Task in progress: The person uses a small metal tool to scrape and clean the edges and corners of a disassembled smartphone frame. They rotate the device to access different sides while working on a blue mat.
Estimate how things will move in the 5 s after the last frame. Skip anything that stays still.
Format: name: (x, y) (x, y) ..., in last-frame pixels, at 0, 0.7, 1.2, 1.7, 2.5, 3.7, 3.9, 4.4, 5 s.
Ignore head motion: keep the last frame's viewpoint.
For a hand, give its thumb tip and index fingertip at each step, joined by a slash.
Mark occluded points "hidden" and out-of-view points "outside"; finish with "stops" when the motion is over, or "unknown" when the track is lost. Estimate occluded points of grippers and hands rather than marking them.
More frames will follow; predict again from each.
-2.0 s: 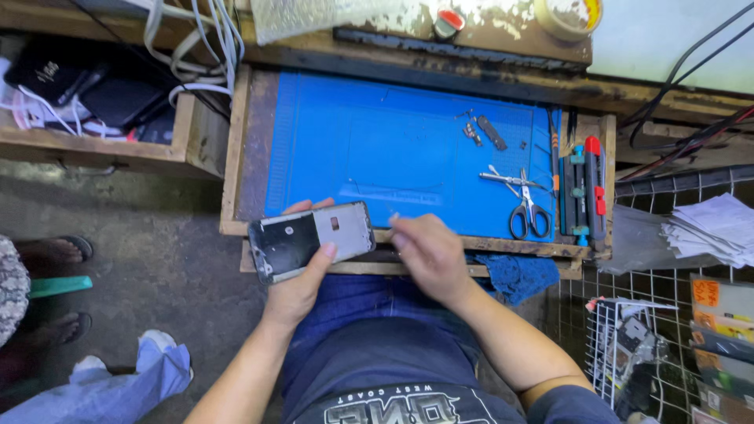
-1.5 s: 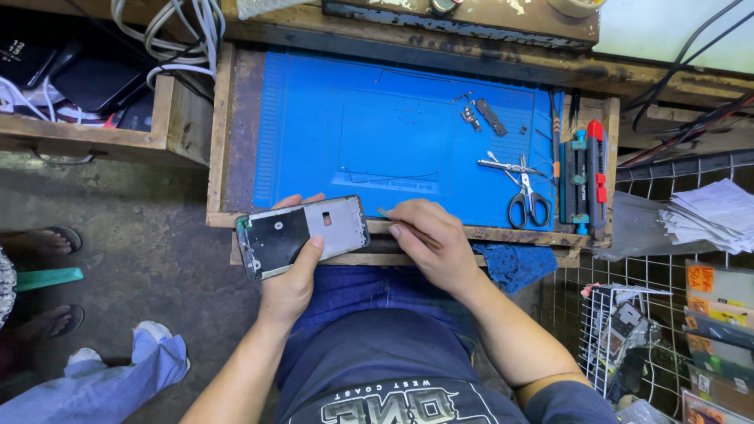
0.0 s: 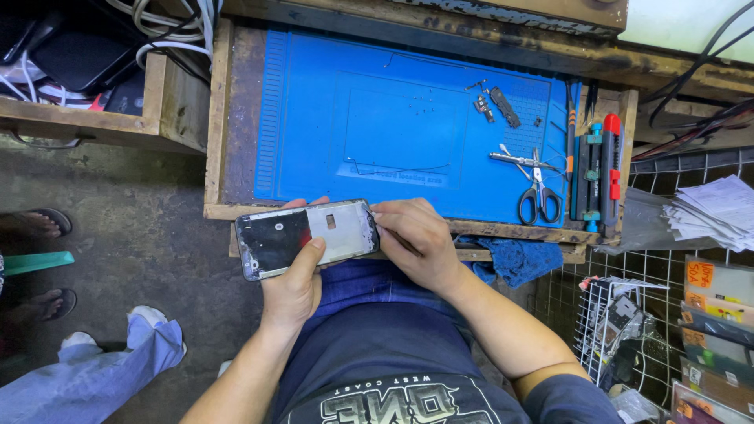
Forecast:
small metal scraping tool with brown handle: (398, 237) (375, 220) (362, 217) (368, 216) (373, 218) (357, 220) (364, 219) (355, 218) (346, 218)
left hand: (321, 239)/(303, 201) (311, 249)/(307, 219) (304, 243)/(299, 214) (304, 242)/(298, 212) (308, 238)/(301, 211) (308, 240)/(306, 214) stops
right hand: (380, 229)/(379, 218) (392, 243)/(381, 230) (383, 241)/(372, 230) (384, 238)/(371, 227) (394, 244)/(380, 232) (374, 243)/(365, 231) (382, 240)/(369, 229) (373, 242)/(363, 232) (368, 240)/(355, 231)

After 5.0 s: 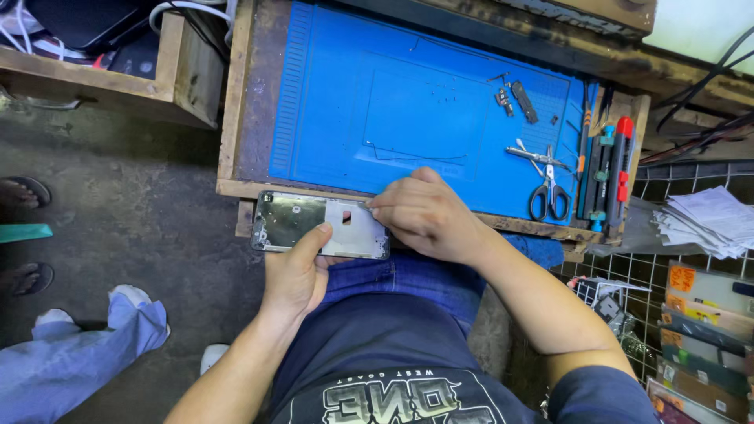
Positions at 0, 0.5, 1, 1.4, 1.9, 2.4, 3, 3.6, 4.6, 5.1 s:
disassembled smartphone frame: (322, 226) (323, 225) (321, 226) (322, 225) (321, 226) (329, 242) (335, 243) (326, 238) (316, 222) (318, 219)
small metal scraping tool with brown handle: (369, 206) (346, 205) (323, 186) (446, 213) (427, 236) (423, 239) (388, 210) (397, 214) (392, 204) (390, 198)
left hand: (327, 227)/(325, 201) (328, 227)/(327, 203) (325, 227)/(322, 201) (326, 226)/(323, 200) (327, 226)/(320, 200) (349, 242)/(353, 230) (356, 245)/(358, 234) (344, 237)/(343, 229) (324, 220)/(318, 191) (327, 220)/(323, 194)
right hand: (389, 230)/(378, 220) (364, 225)/(353, 217) (339, 203)/(329, 189) (428, 217)/(422, 201) (415, 237)/(407, 224) (405, 230)/(405, 218) (391, 233)/(389, 218) (399, 232)/(401, 219) (402, 219)/(394, 208) (401, 213)/(393, 203)

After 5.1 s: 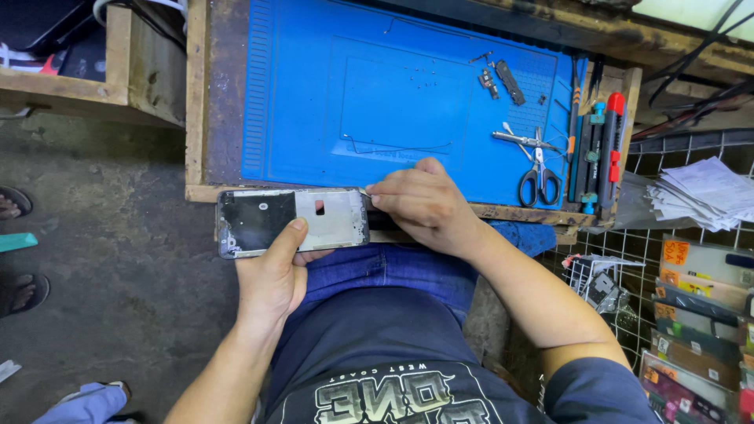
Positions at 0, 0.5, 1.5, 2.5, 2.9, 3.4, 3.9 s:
disassembled smartphone frame: (293, 220) (293, 218) (298, 223) (354, 274) (349, 262) stops
small metal scraping tool with brown handle: (368, 194) (285, 192) (284, 184) (393, 183) (397, 222) (385, 227) (367, 219)
left hand: (303, 221)/(297, 194) (300, 218)/(296, 196) (306, 224)/(295, 191) (359, 279)/(368, 256) (346, 238)/(358, 229) (348, 238)/(358, 223) (350, 237)/(360, 223)
right hand: (380, 209)/(370, 199) (314, 212)/(299, 203) (268, 198)/(255, 189) (368, 188)/(365, 173) (381, 215)/(376, 196) (369, 219)/(366, 207) (359, 222)/(359, 206)

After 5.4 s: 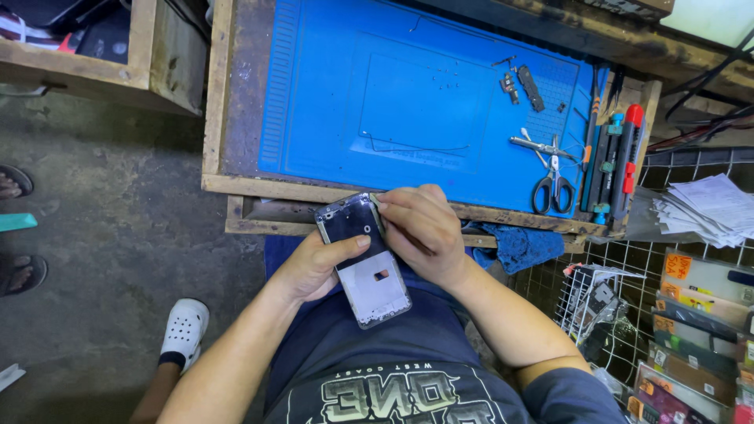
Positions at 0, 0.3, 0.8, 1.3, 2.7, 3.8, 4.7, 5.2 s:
small metal scraping tool with brown handle: (398, 228) (395, 227) (387, 218) (402, 223) (400, 209) (397, 209) (407, 234) (404, 232)
right hand: (385, 219)/(384, 208) (383, 218)/(382, 205) (381, 220)/(381, 208) (384, 216)/(382, 203) (346, 204)/(334, 184) (373, 212)/(361, 198) (385, 215)/(392, 214) (379, 209)/(385, 208)

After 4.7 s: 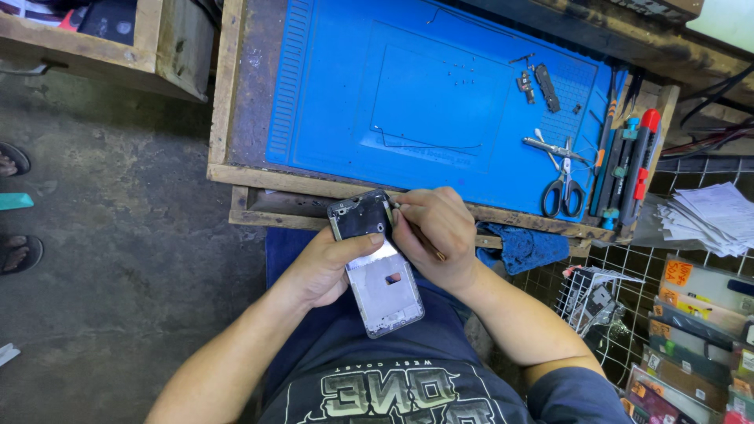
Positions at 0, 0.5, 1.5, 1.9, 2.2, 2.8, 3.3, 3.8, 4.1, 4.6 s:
disassembled smartphone frame: (376, 263) (376, 262) (376, 259) (378, 260) (378, 258) (380, 246) (379, 247) (354, 216) (268, 184) (267, 181)
small metal scraping tool with brown handle: (417, 231) (414, 228) (413, 221) (419, 226) (430, 213) (406, 218) (426, 218) (504, 208) (446, 158) (450, 124)
left hand: (377, 238)/(390, 221) (378, 241)/(392, 222) (379, 238)/(392, 221) (379, 238)/(391, 217) (381, 237)/(389, 224) (389, 235)/(386, 238) (388, 236)/(386, 241) (355, 207)/(353, 177) (261, 172)/(245, 140) (260, 170)/(248, 142)
right hand: (394, 210)/(403, 210) (389, 205)/(396, 203) (372, 192)/(382, 189) (377, 187)/(388, 186) (383, 170)/(390, 158) (396, 201)/(398, 190) (411, 196)/(416, 188) (490, 199)/(491, 183) (436, 166)/(434, 145) (443, 133)/(442, 113)

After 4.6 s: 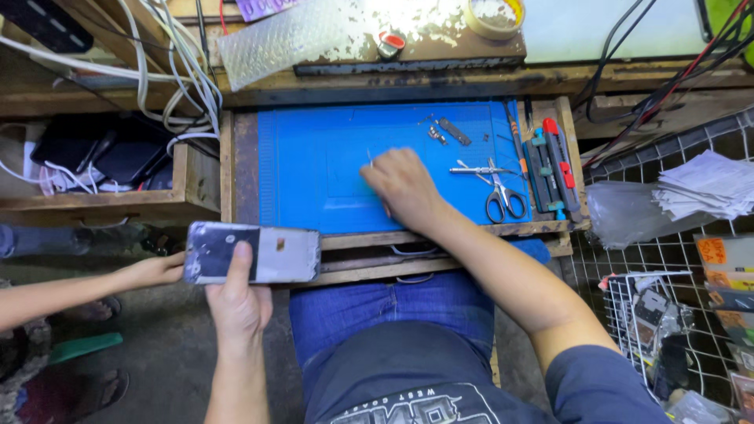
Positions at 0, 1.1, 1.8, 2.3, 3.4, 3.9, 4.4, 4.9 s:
disassembled smartphone frame: (252, 254) (355, 211) (375, 263) (365, 293) (368, 291) stops
small metal scraping tool with brown handle: (378, 183) (435, 223) (460, 259) (426, 264) (423, 264) (421, 263) (408, 258) (384, 242)
left hand: (246, 247)/(235, 231) (366, 246)/(358, 195) (341, 250)/(397, 245) (338, 268)/(388, 280) (343, 270)/(389, 281) (344, 271)/(390, 282) stops
right hand: (377, 190)/(368, 177) (411, 219)/(404, 212) (440, 247)/(432, 228) (413, 258)/(409, 247) (413, 261)/(409, 253) (412, 264)/(409, 255) (398, 260)/(395, 250) (393, 258)/(388, 245)

